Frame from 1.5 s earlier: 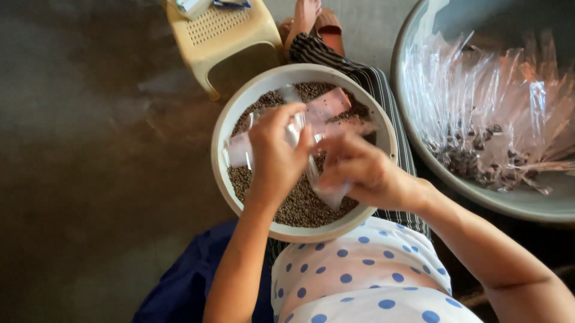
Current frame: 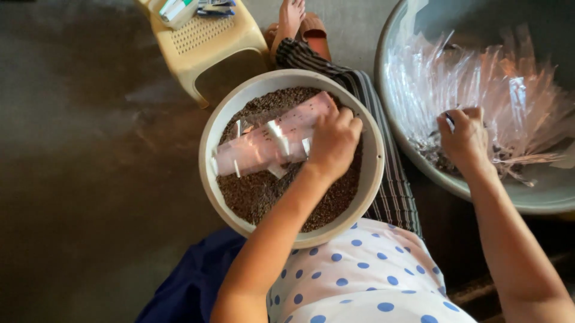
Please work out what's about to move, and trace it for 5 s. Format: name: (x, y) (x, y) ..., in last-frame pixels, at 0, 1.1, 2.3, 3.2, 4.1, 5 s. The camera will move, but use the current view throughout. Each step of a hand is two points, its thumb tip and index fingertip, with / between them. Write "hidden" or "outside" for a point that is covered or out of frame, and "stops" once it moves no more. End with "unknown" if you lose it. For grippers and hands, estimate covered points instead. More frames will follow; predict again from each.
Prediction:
small blue plastic spoon: (448, 120) (316, 148) hidden (339, 130) (457, 125) (291, 156)
narrow clear plastic bag: hidden (280, 198) (305, 144) (306, 145) (446, 78) hidden
left hand: (351, 129)/(352, 131) (299, 190)/(282, 188) (306, 146)/(308, 141) (302, 151)/(299, 149) (354, 134)/(355, 124) (271, 131)/(273, 125)
right hand: (440, 121)/(447, 117) (314, 126)/(314, 141) (349, 145)/(331, 128) (340, 128)/(325, 139) (447, 126)/(452, 117) (284, 155)/(285, 157)

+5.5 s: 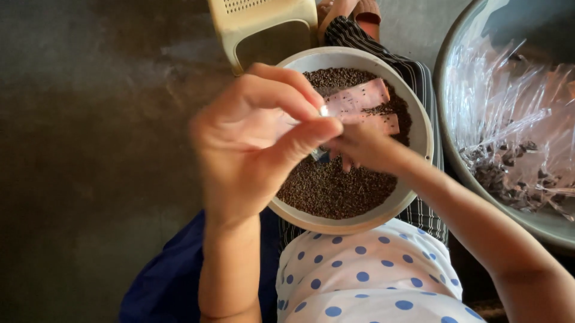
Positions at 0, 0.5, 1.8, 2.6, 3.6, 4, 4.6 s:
small blue plastic spoon: (323, 155) (380, 119) hidden (391, 120) (386, 135) (337, 144) (361, 138)
narrow clear plastic bag: (321, 130) (343, 169) (384, 131) (363, 125) hidden hidden hidden
narrow clear plastic bag: hidden hidden hidden hidden (371, 115) (325, 124) (345, 125)
left hand: (338, 134)/(310, 115) (358, 179)/(343, 166) (363, 145)/(371, 142) (380, 138)/(375, 126) (373, 113)/(376, 105) (334, 122)/(320, 104) (365, 105)/(366, 99)
right hand: (328, 144)/(329, 148) (381, 100)/(372, 119) (397, 130)/(387, 137) (365, 118)/(368, 93) (401, 115)/(391, 95) (336, 141)/(334, 143) (363, 126)/(356, 105)

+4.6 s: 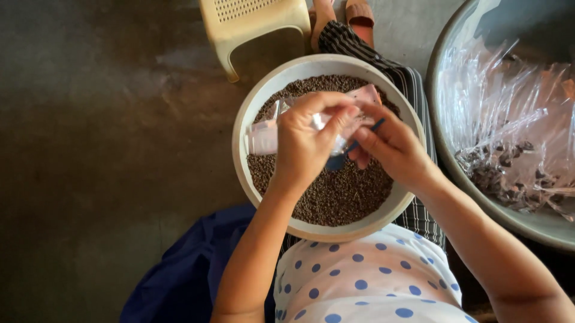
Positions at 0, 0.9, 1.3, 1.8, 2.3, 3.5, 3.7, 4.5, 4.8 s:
small blue plastic spoon: (356, 143) (388, 128) (369, 140) hidden hidden (392, 163) (489, 128) (392, 141) (352, 146)
narrow clear plastic bag: (340, 130) (359, 179) (355, 133) (339, 138) (369, 119) (341, 105) (462, 83) hidden hidden
narrow clear plastic bag: hidden hidden hidden hidden hidden hidden hidden (331, 132) (320, 192)
left hand: (358, 110)/(359, 105) (379, 171)/(360, 141) (369, 122)/(353, 104) (316, 100)/(327, 101) (352, 141)/(358, 133) (297, 47)/(303, 53) (384, 92)/(384, 100) (348, 163)/(313, 139) (343, 176)/(320, 168)
right hand: (358, 130)/(351, 110) (397, 117)/(377, 127) (344, 156)/(341, 116) (361, 164)/(349, 169) (384, 119)/(370, 88) (373, 158)/(372, 160) (475, 125)/(480, 124) (341, 150)/(334, 154) (351, 135)/(348, 148)

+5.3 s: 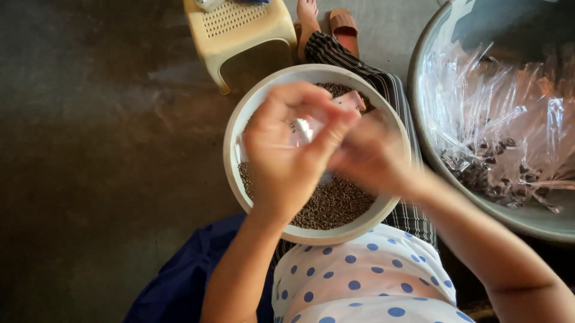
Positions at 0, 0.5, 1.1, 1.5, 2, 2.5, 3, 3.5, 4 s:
small blue plastic spoon: (383, 127) (444, 93) (365, 118) (374, 134) (378, 165) (486, 117) (433, 119) (366, 121) (329, 151)
narrow clear plastic bag: (331, 148) (370, 121) (335, 123) (339, 142) (312, 111) (473, 83) hidden hidden hidden
narrow clear plastic bag: hidden hidden hidden hidden hidden hidden (320, 146) (334, 193) (324, 162)
left hand: (355, 122)/(328, 99) (340, 131)/(344, 142) (330, 134)/(346, 135) (333, 142)/(330, 141) (256, 58)/(261, 67) (363, 125)/(370, 122) (331, 156)/(313, 145) (348, 182)/(330, 176) (343, 109)/(315, 103)
right hand: (333, 163)/(322, 115) (420, 88)/(415, 107) (347, 119)/(353, 115) (351, 137)/(344, 137) (356, 161)/(352, 160) (477, 114)/(462, 118) (322, 156)/(313, 156) (365, 99)/(357, 117) (322, 166)/(318, 159)

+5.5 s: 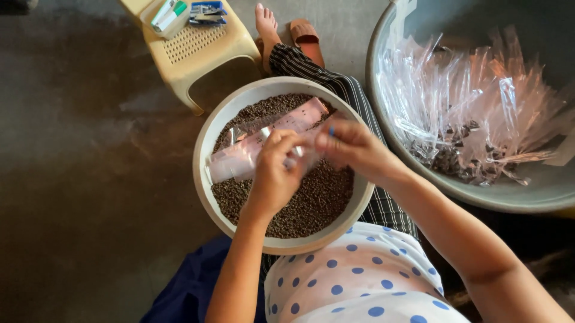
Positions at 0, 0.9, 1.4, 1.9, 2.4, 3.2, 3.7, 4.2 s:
small blue plastic spoon: (332, 132) hidden hidden (327, 122) (321, 125) (311, 130) (332, 137) (444, 121)
narrow clear plastic bag: (308, 151) (442, 87) hidden hidden hidden hidden hidden hidden
narrow clear plastic bag: hidden hidden (261, 153) (305, 196) (309, 137) (290, 132) (302, 144) (425, 89)
left hand: (313, 150)/(314, 146) (341, 128)/(340, 131) (272, 172)/(246, 165) (319, 189)/(301, 187) (336, 158)/(323, 136) (278, 124)/(284, 121) (298, 130)/(298, 136) (346, 116)/(343, 116)
right hand: (321, 142)/(317, 147) (448, 111)/(439, 115) (291, 165)/(292, 174) (326, 99)/(319, 114) (308, 129)/(310, 140) (297, 134)/(298, 137) (309, 137)/(316, 140) (433, 118)/(436, 118)

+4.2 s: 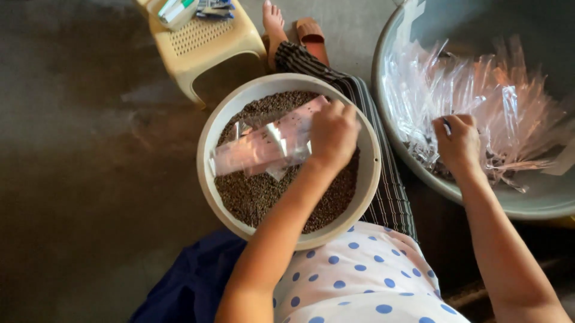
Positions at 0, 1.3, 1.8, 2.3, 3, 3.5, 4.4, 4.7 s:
small blue plastic spoon: (447, 127) (329, 133) (408, 64) (334, 147) (338, 138) (362, 155) hidden hidden
narrow clear plastic bag: hidden (316, 173) (343, 114) (315, 129) (309, 154) (304, 105) hidden hidden
narrow clear plastic bag: hidden hidden hidden hidden hidden hidden (269, 151) (239, 125)
left hand: (352, 116)/(349, 116) (332, 181)/(306, 165) (316, 157)/(323, 156) (306, 143)/(307, 126) (314, 149)/(311, 145) (255, 61)/(255, 61) (286, 172)/(260, 155) (306, 155)/(304, 140)
right hand: (437, 123)/(439, 123) (325, 118)/(318, 134) (381, 61)/(382, 79) (329, 109)/(309, 103) (309, 141)/(316, 158) (343, 149)/(343, 146) (298, 153)/(294, 152) (298, 162)/(293, 158)

